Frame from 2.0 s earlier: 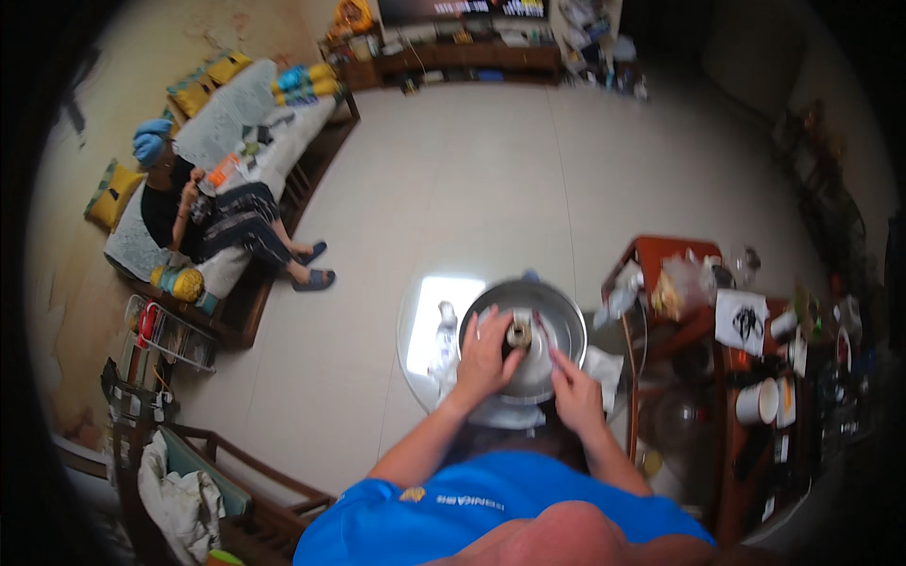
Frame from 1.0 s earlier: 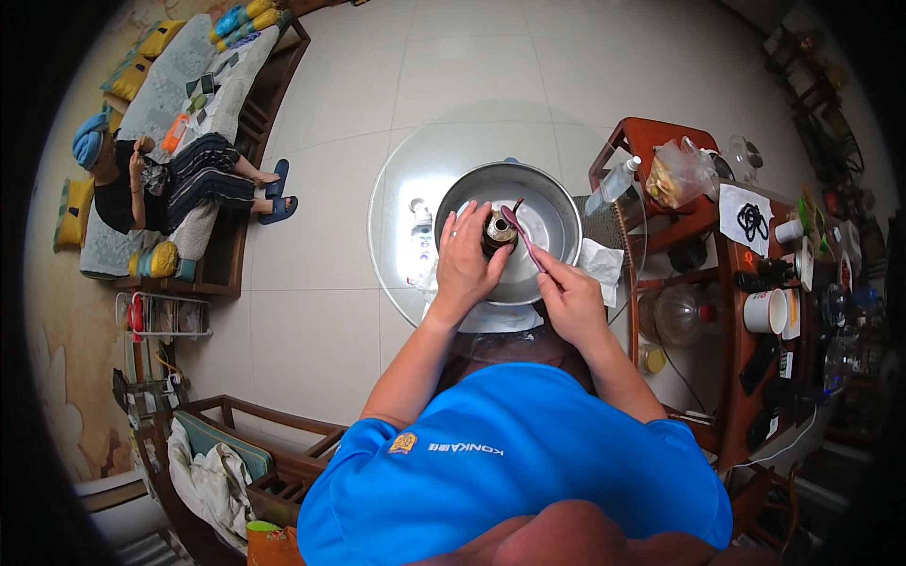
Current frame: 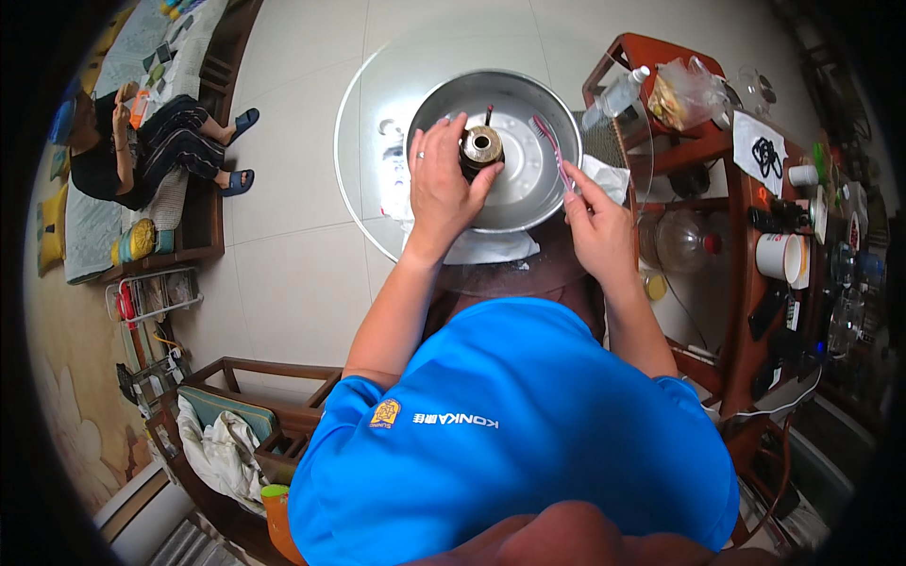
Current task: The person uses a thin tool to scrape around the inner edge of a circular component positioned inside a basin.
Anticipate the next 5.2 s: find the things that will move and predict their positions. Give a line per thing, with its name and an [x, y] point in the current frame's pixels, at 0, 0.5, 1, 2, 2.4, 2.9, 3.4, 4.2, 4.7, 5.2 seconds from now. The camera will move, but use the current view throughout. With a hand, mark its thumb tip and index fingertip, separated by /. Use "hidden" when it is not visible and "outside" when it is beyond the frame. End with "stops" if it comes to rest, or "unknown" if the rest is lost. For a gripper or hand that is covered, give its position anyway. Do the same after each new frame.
small dark round teapot: [481, 146] [477, 146] [493, 144] [490, 141] [493, 138] [492, 129] [496, 99] [488, 102] stops
pink toothbrush: [555, 150] [539, 140] [524, 126] [517, 141] [518, 137] [521, 128] [547, 121] [535, 110] [528, 118] [535, 121]
left hand: [495, 167]/[463, 117] [493, 167]/[463, 120] [503, 164]/[476, 121] [504, 162]/[476, 119] [507, 158]/[479, 115] [507, 151]/[480, 108] [511, 125]/[481, 79] [505, 125]/[470, 79] [496, 132]/[469, 81] [499, 134]/[468, 85]
right hand: [570, 194]/[566, 167] [558, 177]/[552, 150] [542, 163]/[534, 136] [532, 166]/[524, 141] [534, 164]/[527, 139] [540, 152]/[532, 127] [559, 136]/[548, 116] [559, 161]/[547, 126] [551, 168]/[543, 134] [552, 170]/[542, 138]

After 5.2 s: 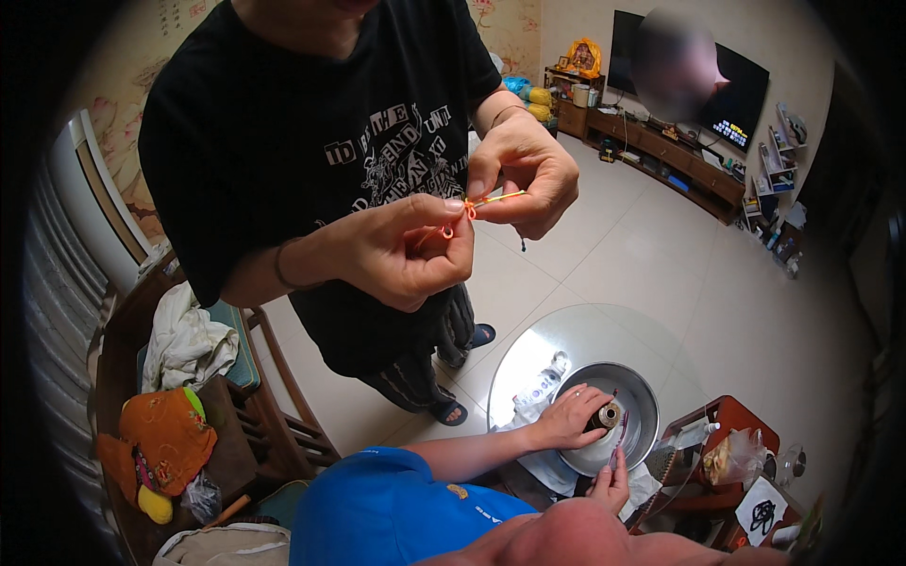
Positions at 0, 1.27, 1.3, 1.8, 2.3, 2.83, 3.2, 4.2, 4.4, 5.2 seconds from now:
small dark round teapot: [609, 415] [597, 431] [597, 431] [599, 430] [599, 433] [600, 432] [599, 432] [597, 431] [597, 430] [588, 432]
pink toothbrush: [621, 437] [608, 451] [611, 449] [607, 455] [609, 453] [610, 451] [608, 454] [609, 452] [610, 452] [600, 457]
left hand: [601, 432]/[611, 397] [585, 444]/[601, 414] [585, 444]/[602, 414] [583, 444]/[603, 415] [582, 445]/[603, 416] [582, 445]/[604, 416] [584, 444]/[602, 416] [586, 443]/[604, 413] [584, 443]/[604, 412] [579, 450]/[598, 419]
right hand: [606, 469]/[616, 449] [593, 477]/[606, 459] [593, 477]/[606, 459] [594, 476]/[606, 458] [594, 477]/[607, 459] [595, 477]/[607, 459] [594, 479]/[608, 461] [594, 479]/[607, 460] [594, 479]/[607, 461] [583, 482]/[595, 466]

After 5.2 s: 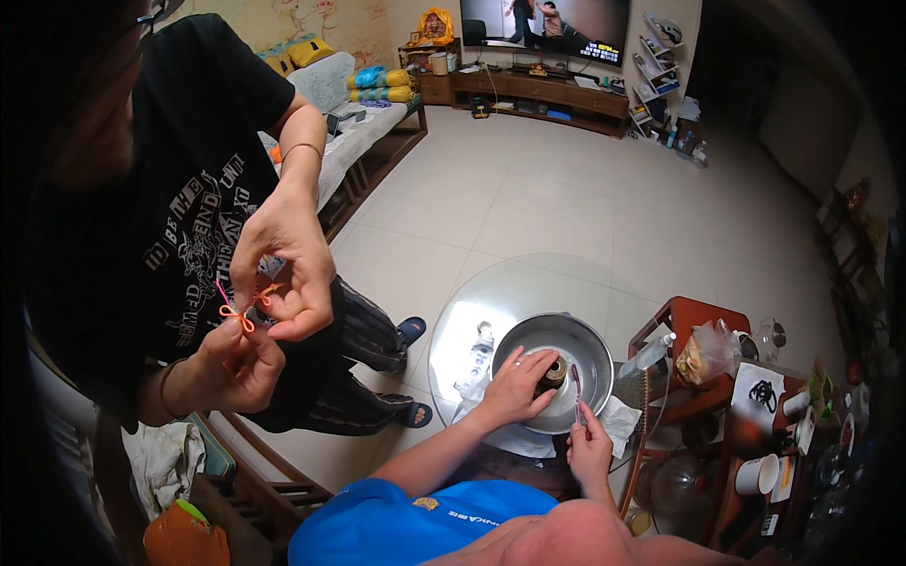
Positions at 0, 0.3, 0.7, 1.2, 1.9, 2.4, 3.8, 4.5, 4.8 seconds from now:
small dark round teapot: [552, 371] [552, 370] [551, 373] [549, 374] [556, 369] [553, 367] [533, 370] stops
left hand: [552, 393]/[556, 353] [548, 386]/[554, 354] [551, 387]/[549, 359] [549, 387]/[552, 354] [554, 387]/[555, 351] [547, 381]/[555, 347] [529, 384]/[533, 346] [536, 391]/[535, 355] [539, 391]/[535, 351]
right hand: [574, 425]/[578, 403] [575, 425]/[579, 402] [574, 424]/[577, 401] [577, 423]/[579, 400] [586, 422]/[589, 399] [580, 421]/[580, 401] [584, 411]/[583, 391] [588, 411]/[590, 393] [585, 402]/[584, 385]

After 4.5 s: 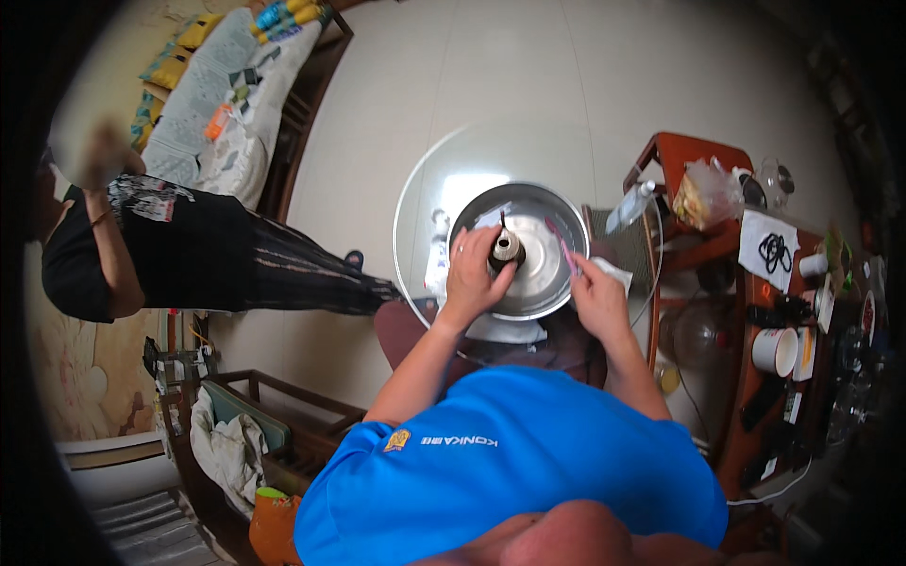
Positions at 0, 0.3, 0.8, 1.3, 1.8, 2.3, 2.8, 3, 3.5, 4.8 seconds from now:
pink toothbrush: [563, 248] [558, 239] [542, 248] [539, 270] [545, 248] [531, 249] [535, 246] stops
right hand: [576, 277]/[575, 255] [570, 267]/[568, 247] [554, 279]/[549, 257] [545, 288]/[538, 264] [556, 283]/[550, 257] [553, 288]/[546, 259] [555, 287]/[549, 259] [556, 285]/[549, 256] [555, 276]/[547, 248] [555, 283]/[550, 256]

